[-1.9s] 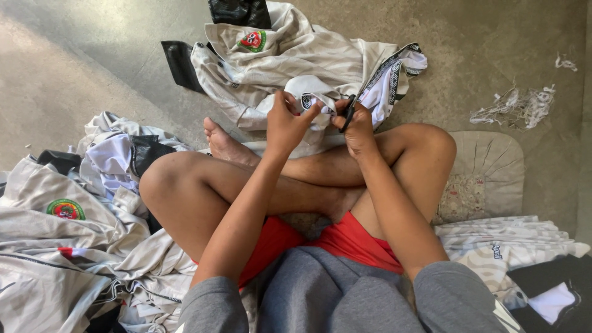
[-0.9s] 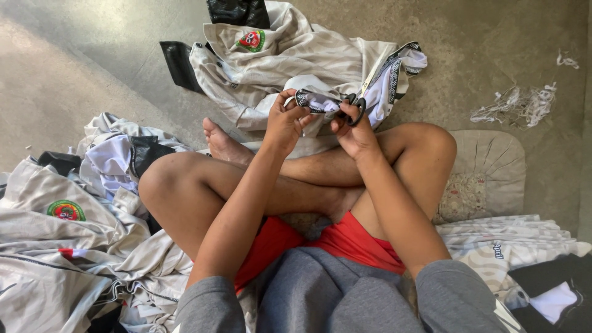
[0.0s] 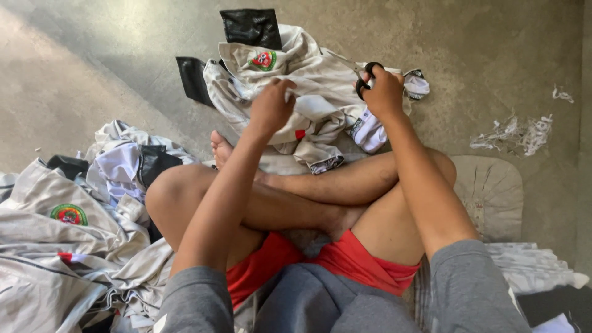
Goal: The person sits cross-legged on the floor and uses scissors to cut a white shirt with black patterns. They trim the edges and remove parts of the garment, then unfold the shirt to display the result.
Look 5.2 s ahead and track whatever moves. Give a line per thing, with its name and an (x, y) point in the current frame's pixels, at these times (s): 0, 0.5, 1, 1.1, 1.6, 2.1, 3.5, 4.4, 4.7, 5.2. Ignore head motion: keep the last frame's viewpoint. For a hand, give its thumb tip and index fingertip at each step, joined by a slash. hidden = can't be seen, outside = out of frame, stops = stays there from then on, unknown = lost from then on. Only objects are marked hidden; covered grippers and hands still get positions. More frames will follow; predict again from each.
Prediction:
white patterned shirt with black collar: (310, 88) (311, 92) (296, 122) (296, 124) (289, 132) (290, 133) (288, 119) (291, 131) (305, 131) (302, 126)
black-handled scissors: (362, 76) (347, 88) (329, 115) (346, 111) (328, 129) (341, 127) (358, 137) (352, 115) (374, 106) (423, 108)
left hand: (295, 99)/(298, 89) (302, 32)/(310, 19) (273, 107)/(259, 99) (270, 113)/(253, 100) (261, 119)/(236, 120) (245, 116)/(236, 120) (225, 68)/(230, 78) (247, 91)/(238, 90) (292, 122)/(288, 111) (330, 177)/(335, 169)
right hand: (358, 85)/(367, 83) (344, 89)/(344, 79) (334, 128)/(336, 121) (346, 114)/(353, 114) (326, 139)/(332, 129) (333, 147)/(340, 135) (343, 154)/(361, 151) (343, 128)/(351, 119) (354, 107)/(355, 113) (409, 94)/(399, 92)

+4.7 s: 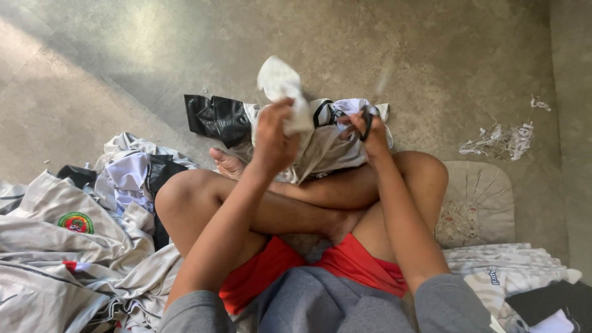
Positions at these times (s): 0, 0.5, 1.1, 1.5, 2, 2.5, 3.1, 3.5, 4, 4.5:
black-handled scissors: (369, 113) (414, 115) (357, 126) (360, 123) (370, 120) (370, 117) (379, 120) (375, 125) (356, 115) (336, 141)
left hand: (295, 127)/(292, 117) (331, 181)/(336, 173) (317, 121)/(325, 117) (307, 113)/(309, 107) (287, 105)/(299, 110) (314, 130)/(309, 125) (324, 133)/(323, 129) (323, 134)/(322, 126) (299, 110)/(284, 90) (328, 137)/(322, 141)
right hand: (351, 114)/(352, 121) (400, 103)/(392, 102) (345, 156)/(343, 145) (347, 153)/(344, 143) (354, 148)/(349, 137) (348, 117)/(356, 121) (354, 135)/(360, 128) (345, 144)/(353, 131) (351, 130)/(349, 124) (334, 146)/(337, 149)

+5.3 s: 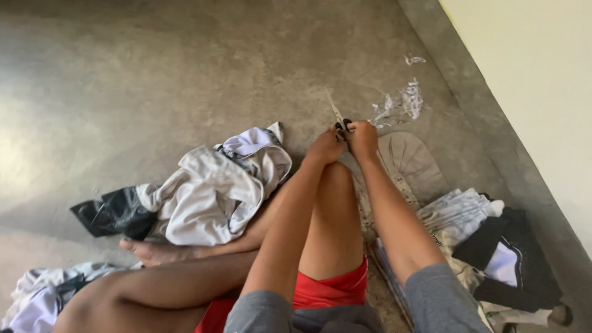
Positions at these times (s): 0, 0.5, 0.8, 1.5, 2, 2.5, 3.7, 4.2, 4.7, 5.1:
white patterned shirt with black collar: (211, 190) (211, 190) (215, 189) (171, 125) (203, 120) (191, 121) (199, 121) (222, 134) (219, 140) (212, 139)
left hand: (342, 137)/(333, 126) (320, 141)/(324, 132) (188, 199)/(175, 164) (38, 134)/(3, 120) (165, 194)/(139, 173) (174, 205)/(133, 187) (206, 207)/(198, 195) (189, 188)/(187, 187) (150, 126)/(135, 114) (151, 127)/(131, 113)
right hand: (341, 132)/(343, 126) (339, 123)/(349, 117) (248, 195)/(238, 158) (227, 43)/(253, 12) (240, 176)/(239, 167) (248, 206)/(256, 198) (258, 154)/(255, 144) (277, 162)/(287, 157) (178, 94)/(169, 73) (147, 43)/(150, 42)

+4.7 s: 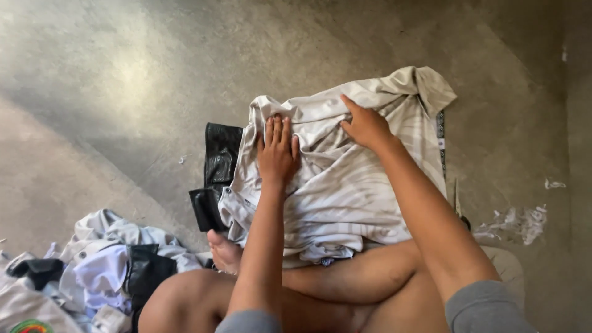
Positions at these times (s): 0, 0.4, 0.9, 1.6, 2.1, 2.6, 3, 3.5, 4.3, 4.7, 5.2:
white patterned shirt with black collar: (333, 171) (321, 160) (318, 159) (314, 149) (323, 130) (335, 123) (330, 127) (322, 138) (338, 310) (331, 110) (333, 86)
left hand: (295, 138)/(287, 118) (292, 137)/(282, 114) (295, 140)/(266, 111) (271, 109)/(256, 83) (282, 76)/(290, 58) (298, 52)/(290, 46) (292, 153)/(296, 126) (243, 200)/(240, 188) outside/(262, 304) (253, 55)/(241, 30) (240, 152)/(235, 153)
right hand: (343, 123)/(342, 97) (334, 55)/(334, 53) (271, 64)/(292, 68) (367, 79)/(367, 66) (437, 78)/(460, 71) (466, 53)/(465, 56) (360, 168)/(362, 140) (390, 218)/(388, 204) (434, 299)/(441, 305) unknown

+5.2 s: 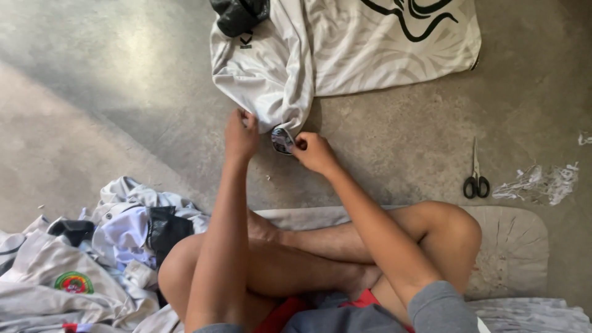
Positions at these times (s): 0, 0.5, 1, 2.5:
white patterned shirt with black collar: (342, 42) (331, 39) (319, 74) (329, 92)
left hand: (251, 116)/(246, 118) (227, 128)/(225, 123) (235, 160)/(233, 159) (298, 209)/(276, 184)
right hand: (289, 147)/(294, 145) (318, 150)/(317, 151) (313, 193)/(316, 192) (334, 182)/(324, 175)

